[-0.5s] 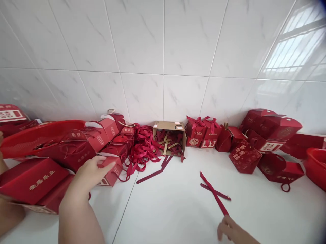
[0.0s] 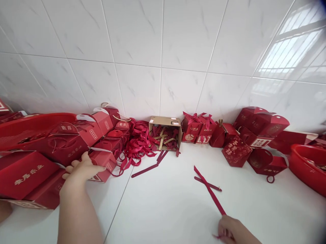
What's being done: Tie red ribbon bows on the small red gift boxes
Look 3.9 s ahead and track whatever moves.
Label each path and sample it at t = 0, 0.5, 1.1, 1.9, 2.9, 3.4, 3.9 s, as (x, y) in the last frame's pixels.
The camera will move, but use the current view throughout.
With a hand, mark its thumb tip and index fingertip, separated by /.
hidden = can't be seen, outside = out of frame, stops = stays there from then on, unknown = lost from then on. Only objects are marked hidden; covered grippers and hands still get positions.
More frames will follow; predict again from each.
small red gift box with cord loop: (101, 165) (124, 165) (186, 187) (187, 186) (187, 186) (189, 182) (182, 182)
long red satin ribbon: (215, 199) (265, 175) (212, 178) (215, 182) (218, 184) (223, 178) (248, 173)
left hand: (109, 157)/(91, 154) (124, 166)/(119, 148) (181, 187)/(185, 181) (184, 186)/(187, 181) (182, 173)/(186, 179) (179, 167)/(180, 164) (172, 175)/(173, 169)
right hand: (222, 231)/(220, 235) (289, 173)/(286, 167) (204, 176)/(204, 180) (202, 185)/(203, 185) (196, 185)/(195, 177) (191, 169)/(190, 172) (279, 179)/(269, 178)

